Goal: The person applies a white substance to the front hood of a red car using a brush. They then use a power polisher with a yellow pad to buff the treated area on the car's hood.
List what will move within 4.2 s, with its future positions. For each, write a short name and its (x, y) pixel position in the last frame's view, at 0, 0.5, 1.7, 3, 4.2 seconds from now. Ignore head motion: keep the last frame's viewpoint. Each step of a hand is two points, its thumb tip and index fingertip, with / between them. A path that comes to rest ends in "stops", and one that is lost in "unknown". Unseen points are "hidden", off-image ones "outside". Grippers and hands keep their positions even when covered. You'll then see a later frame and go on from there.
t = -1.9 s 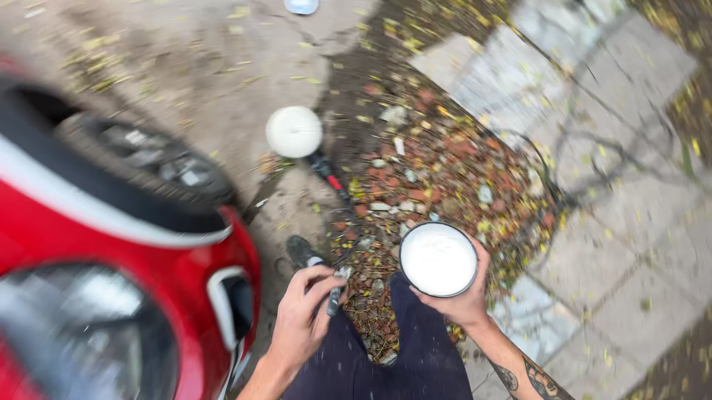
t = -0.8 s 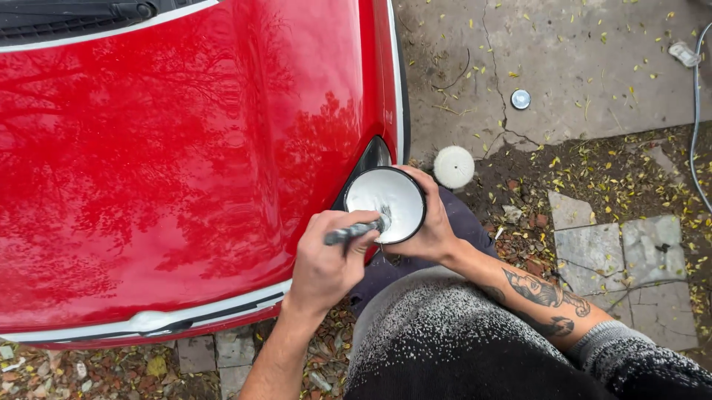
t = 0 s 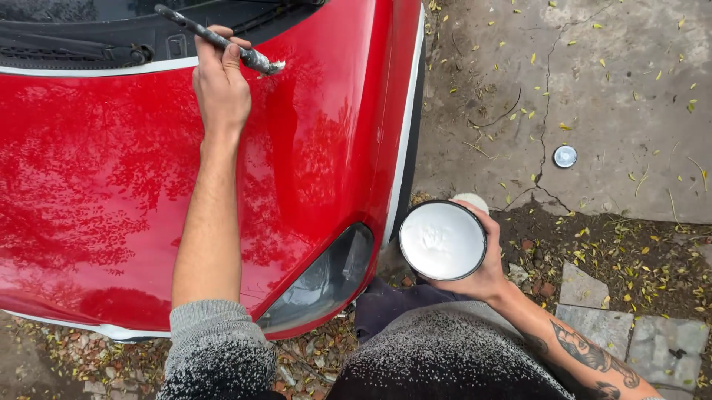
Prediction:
black tub of white polishing compound: (443, 240) (468, 187) (390, 207) (432, 206) (378, 295)
gray-handled paintbrush: (222, 42) (242, 5) (361, 254) (329, 131) (221, 257)
left hand: (229, 43)/(228, 32) (250, 7)/(254, 4) (379, 240)/(369, 224) (331, 134)/(329, 120) (222, 260)/(228, 251)
right hand: (422, 274)/(466, 209) (447, 225)/(501, 154) (386, 246)/(406, 167) (420, 242)/(454, 171) (372, 327)/(394, 267)

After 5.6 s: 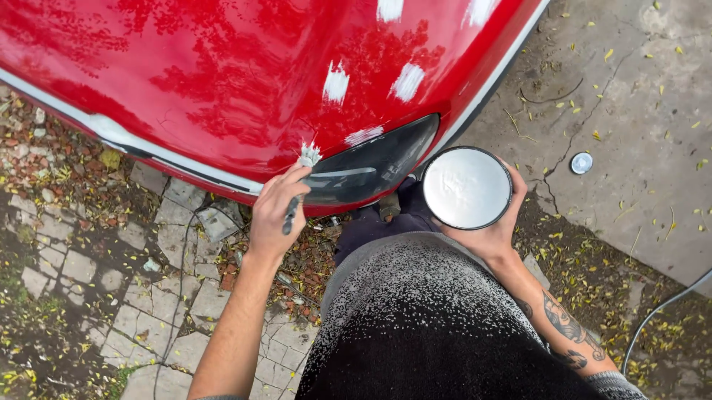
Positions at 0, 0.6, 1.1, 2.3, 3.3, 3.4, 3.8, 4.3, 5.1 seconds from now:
black tub of white polishing compound: (467, 188) (411, 194) (365, 214) (599, 47) outside outside outside outside outside
gray-handled paintbrush: (298, 191) (243, 218) (333, 272) (424, 177) outside (587, 6) outside (470, 161) (584, 124)
left hand: (303, 194)/(308, 189) (252, 215)/(243, 214) (348, 267)/(339, 265) (429, 171)/(415, 177) outside (600, 11)/outside outside (476, 159)/(470, 166) (598, 110)/(592, 116)
right hand: (437, 218)/(508, 165) (402, 228)/(447, 159) (372, 247)/(387, 175) (573, 103)/(643, 9) outside outside outside outside outside

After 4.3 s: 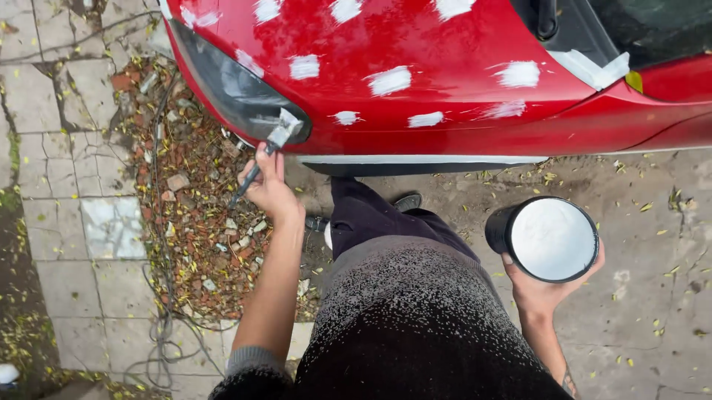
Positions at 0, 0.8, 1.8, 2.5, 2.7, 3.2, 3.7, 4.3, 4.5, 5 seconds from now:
black tub of white polishing compound: (550, 238) (511, 210) outside (498, 352) (471, 325) (458, 316) stops
gray-handled paintbrush: (265, 157) (313, 200) outside (528, 351) (491, 332) (466, 319) stops
left hand: (260, 154)/(258, 157) (325, 201)/(310, 195) outside (541, 356)/(542, 361) (501, 333)/(503, 338) (482, 326)/(484, 335) outside outside outside outside
right hand: (505, 252)/(593, 236) (479, 241)/(556, 196) outside (501, 342)/(493, 367) (475, 316)/(465, 337) (461, 313)/(442, 324) outside outside outside outside

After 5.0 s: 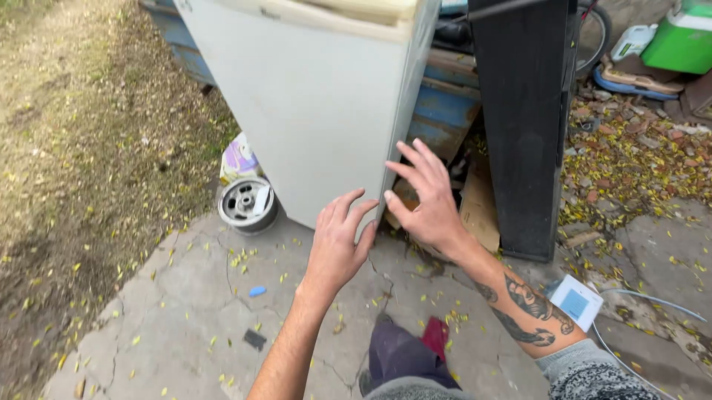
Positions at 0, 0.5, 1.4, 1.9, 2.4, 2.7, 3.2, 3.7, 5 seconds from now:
left hand: (372, 227)/(373, 204) (336, 34)/(339, 12) (408, 271)/(423, 273) outside outside outside outside outside unknown
right hand: (391, 196)/(392, 165) outside (415, 301)/(441, 308) outside unknown

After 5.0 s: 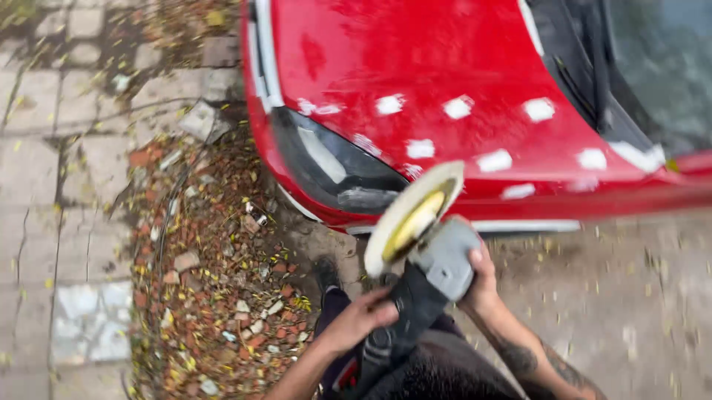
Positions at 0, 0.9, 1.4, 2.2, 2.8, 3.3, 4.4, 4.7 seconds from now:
power polisher with yellow and white pad: (417, 283) (497, 246) (584, 221) (590, 194) (552, 180) (534, 182) (580, 191) (527, 185)
left hand: (396, 330)/(401, 307) (413, 276)/(410, 265) (532, 268)/(507, 226) (548, 222)/(525, 176) (506, 228)/(487, 182) (478, 235)/(455, 192) (529, 259)/(499, 208) (479, 267)/(445, 223)
right hand: (470, 247)/(440, 215) (567, 226)/(570, 215) (646, 186)/(639, 183) (653, 164)/(650, 160) (599, 147)/(601, 143) (588, 145)/(580, 140) (644, 152)/(619, 147) (578, 137)/(559, 134)

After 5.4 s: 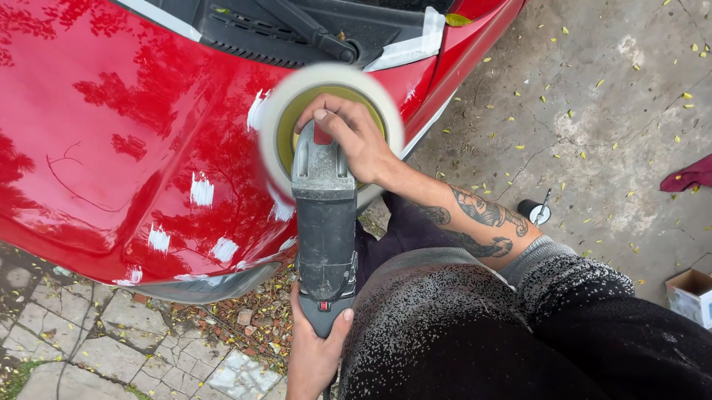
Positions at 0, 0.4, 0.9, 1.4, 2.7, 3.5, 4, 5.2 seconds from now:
power polisher with yellow and white pad: (326, 211) (396, 179) (370, 187) (306, 202) (403, 196) (318, 221) (382, 181) (380, 185)
left hand: (348, 311)/(297, 281) (394, 286)/(340, 241) (377, 300)/(325, 255) (333, 304)/(280, 271) (379, 300)/(313, 244) (333, 325)/(281, 295) (380, 297)/(331, 246) (367, 296)/(321, 240)
right hand: (321, 119)/(305, 129) (426, 76)/(397, 90) (391, 88)/(367, 97) (300, 97)/(286, 109) (483, 130)/(442, 120) (326, 121)/(310, 132) (411, 69)/(382, 93) (416, 77)/(387, 91)

